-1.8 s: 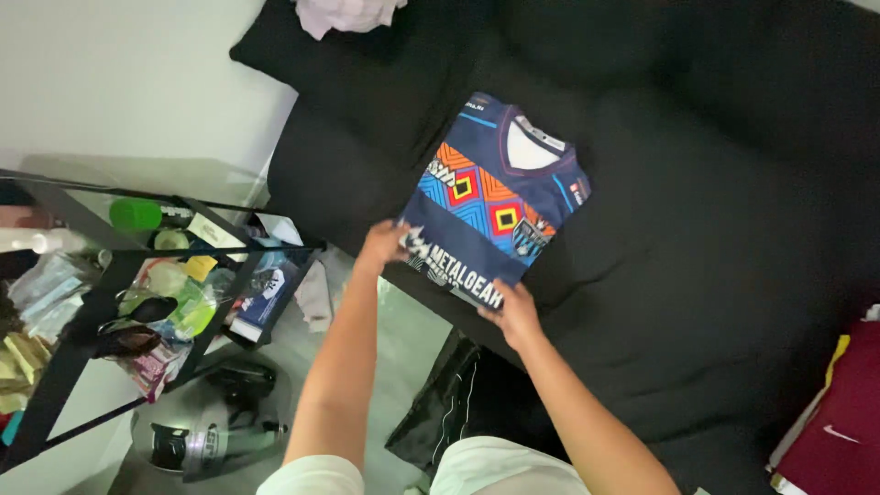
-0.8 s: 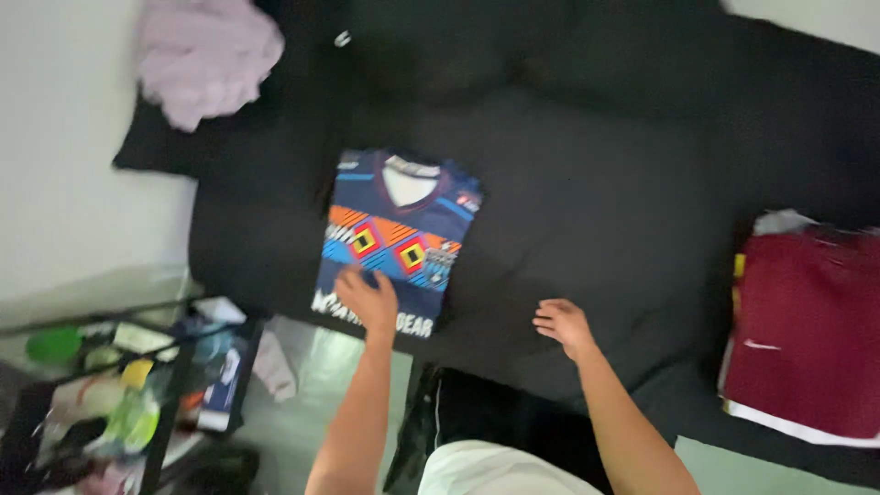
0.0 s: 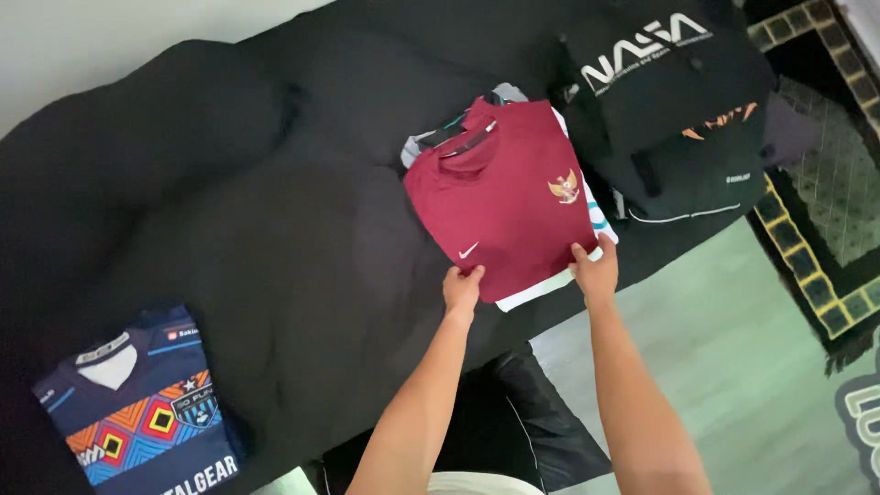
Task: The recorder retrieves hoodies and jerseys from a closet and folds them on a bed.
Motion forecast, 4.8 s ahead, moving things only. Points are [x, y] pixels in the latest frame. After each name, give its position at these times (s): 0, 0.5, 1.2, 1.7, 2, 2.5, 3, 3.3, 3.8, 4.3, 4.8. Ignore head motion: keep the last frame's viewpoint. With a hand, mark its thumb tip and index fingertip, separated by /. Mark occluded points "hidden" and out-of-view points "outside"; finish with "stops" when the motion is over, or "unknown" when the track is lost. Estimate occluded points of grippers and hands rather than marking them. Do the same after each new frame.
maroon Nike jersey: [502, 197] [475, 232] [390, 339] [386, 331] [326, 321] [203, 178] [307, 273] [321, 253] [341, 253] [330, 241] [182, 160]
left hand: [482, 265]/[471, 266] [400, 298]/[394, 295] [345, 332]/[331, 317] [345, 312]/[348, 306] [209, 275]/[212, 270] outside [234, 378]/[263, 358] [310, 394]/[289, 394] [301, 399]/[302, 401] [251, 398]/[266, 384] outside
right hand: [578, 244]/[600, 235] [500, 292]/[504, 285] [410, 300]/[408, 280] [391, 311]/[397, 304] [380, 317]/[386, 298] [354, 99]/[350, 72] [263, 441]/[265, 422] [351, 319]/[349, 322] [411, 212]/[422, 198] [438, 232]/[436, 231] outside

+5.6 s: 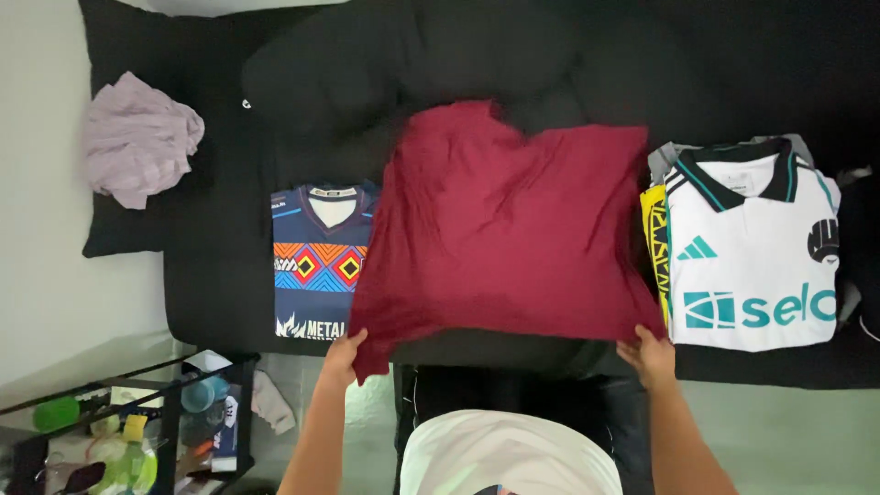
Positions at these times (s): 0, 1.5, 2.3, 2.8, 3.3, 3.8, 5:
maroon Nike jersey: [506, 234] [512, 201] [508, 203] [516, 106] [491, 184] [495, 234] [490, 222]
left hand: [364, 327]/[364, 319] [381, 251]/[368, 244] [333, 234]/[326, 231] [262, 59]/[251, 47] [318, 237]/[314, 227] [335, 291]/[331, 282] [389, 188]/[381, 174]
right hand: [639, 326]/[639, 327] [618, 267]/[641, 261] [644, 259]/[655, 252] [776, 94]/[800, 75] [640, 244]/[648, 231] [629, 308]/[637, 299] [437, 201]/[445, 198]

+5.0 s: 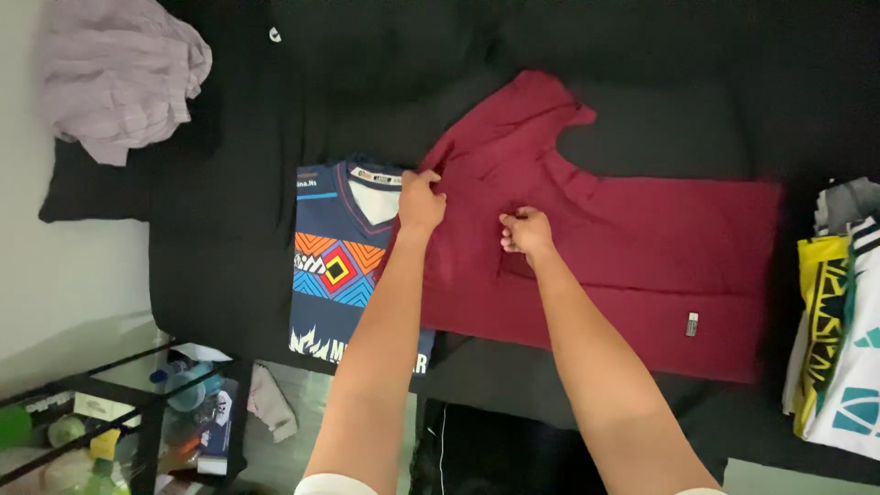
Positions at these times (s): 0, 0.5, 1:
left hand: [441, 194]/[432, 175] [390, 271]/[396, 265] [429, 216]/[421, 208]
right hand: [501, 216]/[509, 211] [513, 291]/[503, 284] [681, 217]/[698, 194]

